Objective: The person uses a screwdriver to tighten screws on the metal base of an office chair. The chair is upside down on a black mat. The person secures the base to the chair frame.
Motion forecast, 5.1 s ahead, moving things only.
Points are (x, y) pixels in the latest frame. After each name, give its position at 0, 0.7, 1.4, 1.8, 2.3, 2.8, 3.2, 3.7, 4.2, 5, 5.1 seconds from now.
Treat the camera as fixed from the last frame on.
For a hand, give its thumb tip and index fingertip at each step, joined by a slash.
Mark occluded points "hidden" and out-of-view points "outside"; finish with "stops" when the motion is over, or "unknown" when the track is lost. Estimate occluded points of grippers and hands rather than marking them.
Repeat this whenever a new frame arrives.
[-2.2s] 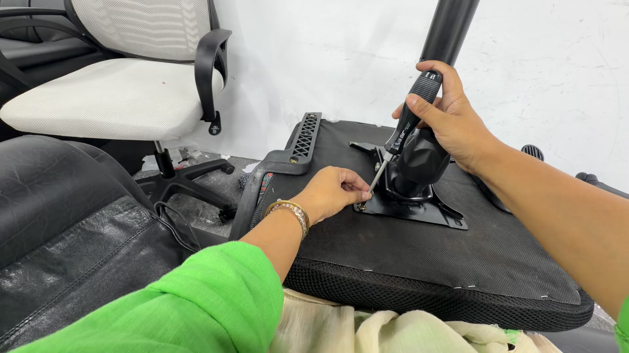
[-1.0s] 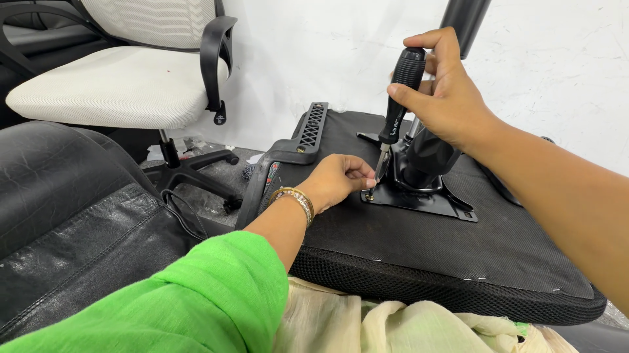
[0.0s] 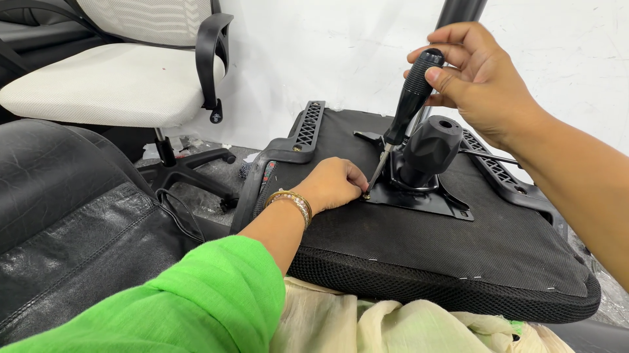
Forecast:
left hand: (358, 191)/(364, 189) (356, 188)/(363, 190) (354, 189)/(363, 189) (355, 189)/(364, 190) (366, 199)/(363, 193) stops
right hand: (431, 72)/(432, 44) (425, 66)/(424, 49) (428, 62)/(424, 46) (419, 67)/(429, 51) (425, 65)/(432, 57) (428, 67)/(435, 52) (433, 65)/(431, 46) (430, 64)/(429, 47) (434, 65)/(431, 49) (442, 67)/(435, 50) (430, 62)/(424, 47)

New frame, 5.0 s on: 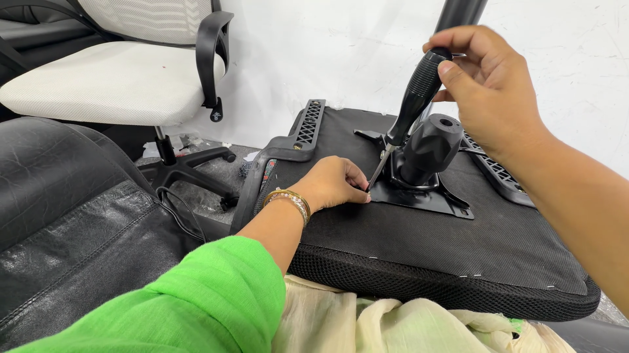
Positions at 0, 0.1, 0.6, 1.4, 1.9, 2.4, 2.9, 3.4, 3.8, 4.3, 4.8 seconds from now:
right hand: (444, 67)/(437, 50) (432, 62)/(426, 47) (431, 59)/(428, 50) (436, 57)/(439, 48) (427, 71)/(439, 50) (426, 71)/(435, 47) (424, 57)/(433, 41) (442, 57)/(453, 38) (432, 64)/(440, 47) (416, 76)/(425, 47) (425, 63)/(429, 44)

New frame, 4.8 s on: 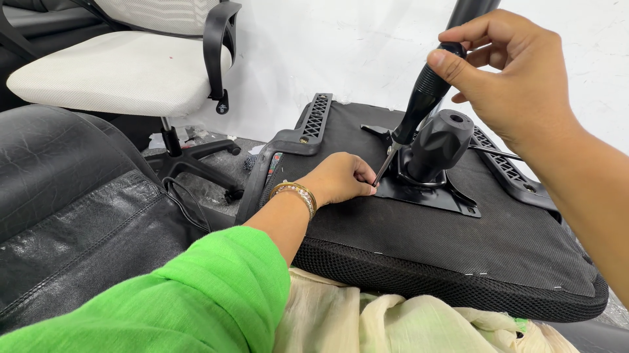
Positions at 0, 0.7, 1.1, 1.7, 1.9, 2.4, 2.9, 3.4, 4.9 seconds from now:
black-handled screwdriver: (418, 107) (421, 106) (431, 107) (426, 106) (432, 104) (425, 105) (410, 106) (417, 102) (428, 104)
right hand: (434, 57)/(439, 38) (459, 60)/(449, 45) (463, 56)/(454, 45) (451, 59)/(464, 43) (460, 55)/(468, 40) (449, 57)/(459, 40) (441, 73)/(436, 46) (448, 65)/(447, 37) (460, 62)/(467, 33)

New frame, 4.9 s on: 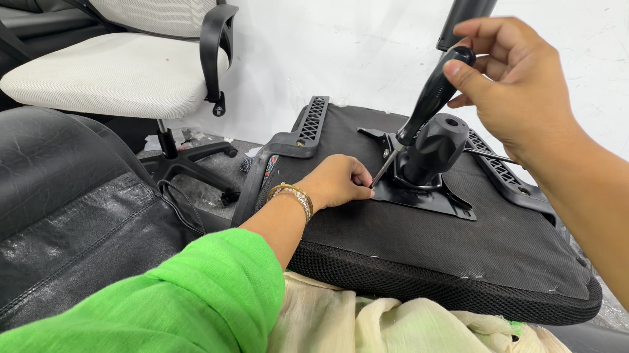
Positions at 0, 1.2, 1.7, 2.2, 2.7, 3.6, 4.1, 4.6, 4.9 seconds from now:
right hand: (455, 68)/(462, 40) (447, 70)/(449, 36) (453, 63)/(454, 47) (444, 62)/(453, 45) (432, 70)/(460, 37) (434, 70)/(451, 43) (437, 60)/(447, 35) (450, 60)/(451, 37) (451, 59)/(451, 38)

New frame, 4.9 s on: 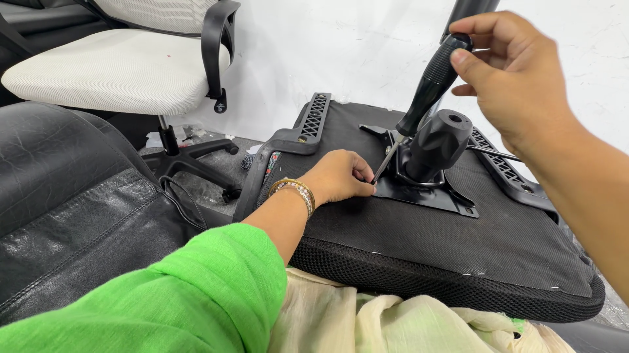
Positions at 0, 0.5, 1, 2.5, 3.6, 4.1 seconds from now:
black-handled screwdriver: (424, 99) (425, 98) (442, 90) (457, 200) (471, 116) (437, 96)
left hand: (373, 193)/(367, 184) (380, 194)/(366, 183) (379, 193)/(364, 188) (377, 193)/(370, 188) (373, 177)/(375, 178) (378, 180)/(378, 176)
right hand: (456, 55)/(456, 34) (452, 57)/(462, 26) (473, 49)/(485, 19) (515, 179)/(508, 184) (513, 81)/(537, 64) (460, 61)/(474, 32)

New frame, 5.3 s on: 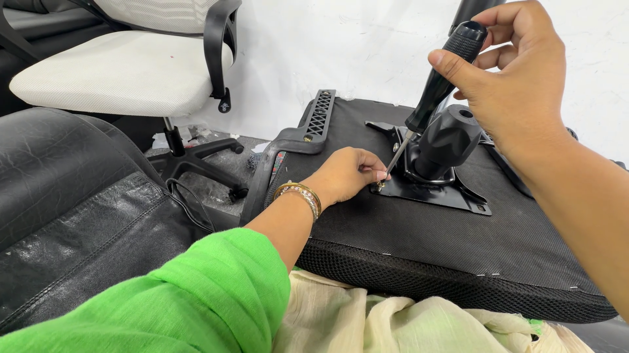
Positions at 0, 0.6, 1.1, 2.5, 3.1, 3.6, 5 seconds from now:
black-handled screwdriver: (432, 94) (435, 91) (433, 92) (428, 95) (426, 95) (425, 99) (406, 92)
left hand: (386, 176)/(383, 177) (383, 189)/(379, 178) stops
right hand: (437, 55)/(476, 26) (443, 58)/(470, 19) (445, 48)/(463, 20) (444, 52)/(458, 26) (447, 53)/(443, 31) (452, 55)/(452, 28) (415, 70)/(413, 30)

